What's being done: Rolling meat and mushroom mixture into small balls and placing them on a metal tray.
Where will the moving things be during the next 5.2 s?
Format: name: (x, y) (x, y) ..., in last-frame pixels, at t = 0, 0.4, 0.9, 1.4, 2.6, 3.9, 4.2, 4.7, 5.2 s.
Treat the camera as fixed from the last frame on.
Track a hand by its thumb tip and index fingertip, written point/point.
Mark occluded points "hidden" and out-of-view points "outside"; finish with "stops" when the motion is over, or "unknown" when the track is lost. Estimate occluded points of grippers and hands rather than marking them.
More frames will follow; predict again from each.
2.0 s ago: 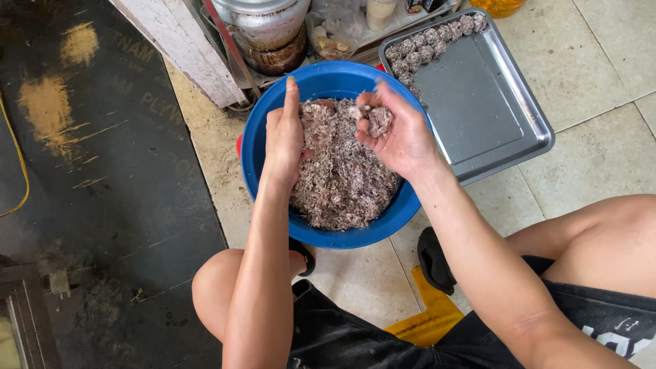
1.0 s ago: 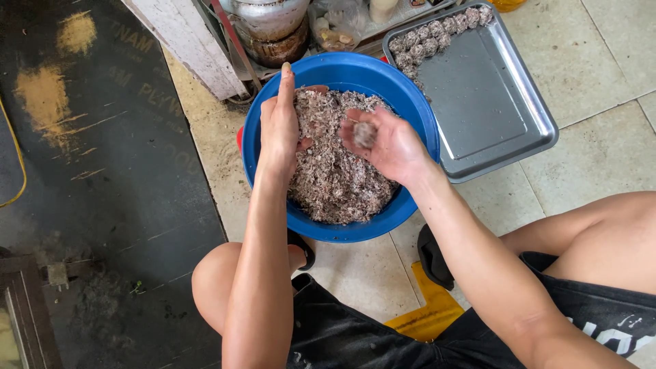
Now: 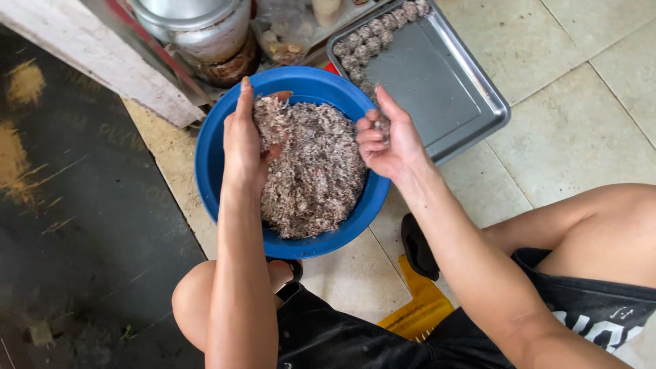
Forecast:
meat and mushroom ball: (381, 125) (426, 107) (387, 116) hidden hidden hidden hidden hidden hidden
meat and mushroom ball: hidden hidden hidden hidden (307, 122) (342, 133) (348, 142) (321, 117) (336, 105)
clump of meat and mushroom mixture: (271, 121) (265, 121) (264, 122) (294, 137) (292, 147) (264, 132) (265, 132) (277, 141) (286, 148)
left hand: (242, 81)/(288, 99) (241, 85)/(269, 87) (242, 89)/(270, 90) (265, 85)/(315, 101) (259, 104)/(295, 130) (262, 101)/(268, 107) (266, 97)/(264, 111) (305, 139)/(315, 134) (293, 130)/(298, 126)
right hand: (384, 91)/(374, 114) (427, 92)/(412, 100) (386, 114)/(389, 105) (340, 109)/(331, 99) (271, 122)/(302, 134) (341, 103)/(329, 114) (339, 100)/(347, 126) (334, 101)/(320, 83) (354, 90)/(337, 76)

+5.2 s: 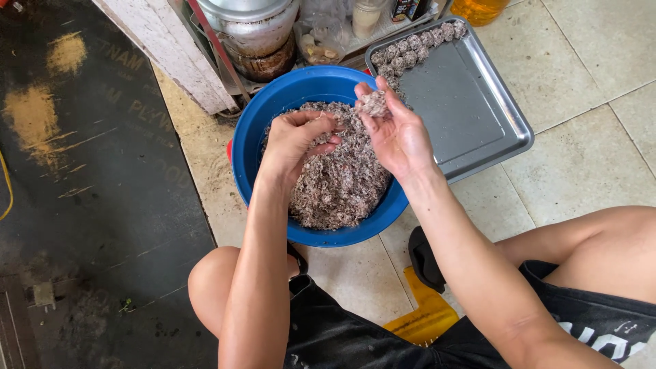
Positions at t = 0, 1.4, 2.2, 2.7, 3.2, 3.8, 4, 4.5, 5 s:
meat and mushroom ball: (373, 104) (378, 147) (368, 131) (387, 134) (437, 128) (445, 134) (429, 134) (419, 135) (419, 135)
clump of meat and mushroom mixture: (322, 137) (313, 131) (314, 125) (313, 125) (313, 126) (318, 125) (321, 126) (312, 123) (342, 112)
left hand: (332, 121)/(335, 119) (322, 107)/(326, 109) (318, 105)/(310, 103) (319, 102)/(314, 102) (322, 101)/(318, 100) (330, 99)/(323, 99) (336, 96)/(322, 103) (318, 99)/(313, 93) (301, 90)/(337, 92)
right hand: (393, 91)/(377, 77) (377, 111)/(384, 136) (382, 110)/(366, 116) (382, 106)/(386, 124) (441, 104)/(435, 122) (443, 113)/(441, 126) (415, 129)/(421, 122) (427, 129)/(432, 110) (332, 123)/(341, 97)

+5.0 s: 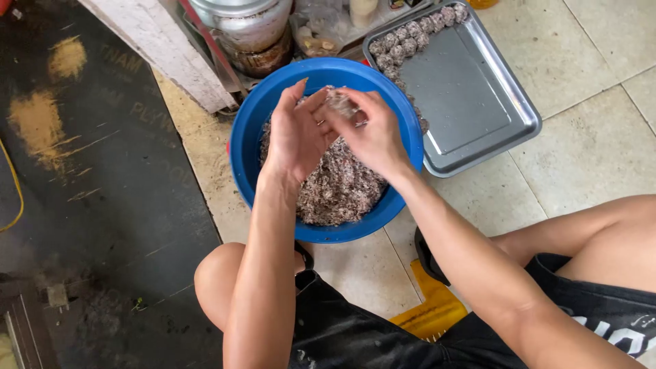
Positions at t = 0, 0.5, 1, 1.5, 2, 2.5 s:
clump of meat and mushroom mixture: (340, 104) (361, 108) (366, 110) (374, 116) (373, 135) (368, 135)
left hand: (297, 82)/(335, 83) (352, 122)/(348, 103) (328, 103)/(320, 97) (312, 101)/(302, 95) (311, 99)/(302, 94) (315, 104)/(305, 97)
right hand: (330, 115)/(339, 88) (350, 81)/(352, 101) (385, 75)/(364, 98) (382, 82)/(375, 103) (370, 99)/(375, 124) (367, 95)/(370, 125)

